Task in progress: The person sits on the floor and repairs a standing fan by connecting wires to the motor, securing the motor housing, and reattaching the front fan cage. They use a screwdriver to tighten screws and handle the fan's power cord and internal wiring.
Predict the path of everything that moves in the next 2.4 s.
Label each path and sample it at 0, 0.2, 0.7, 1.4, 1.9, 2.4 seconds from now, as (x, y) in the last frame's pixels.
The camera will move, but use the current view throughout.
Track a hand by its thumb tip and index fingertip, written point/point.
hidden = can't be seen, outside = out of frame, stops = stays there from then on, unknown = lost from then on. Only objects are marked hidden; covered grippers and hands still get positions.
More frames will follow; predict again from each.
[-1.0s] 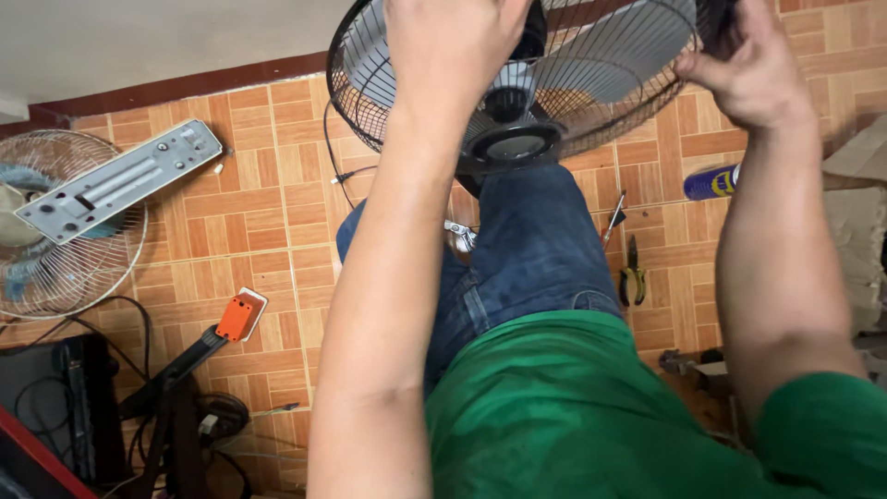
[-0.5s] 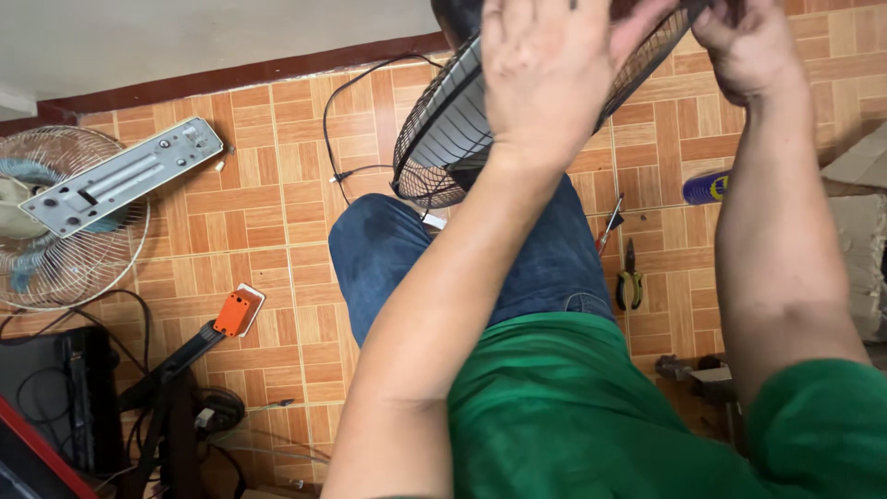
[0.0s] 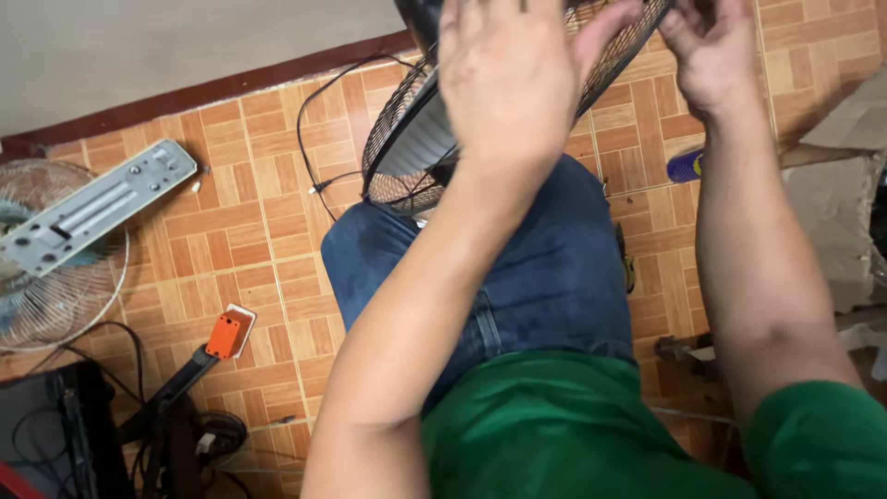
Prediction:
black standing fan with wire cage: (499, 86) (508, 86) (526, 71) (494, 97) (488, 103) (462, 97)
right hand: (664, 15)/outside (682, 6)/(680, 8) outside outside (732, 55)/(687, 3) (710, 90)/(672, 49)

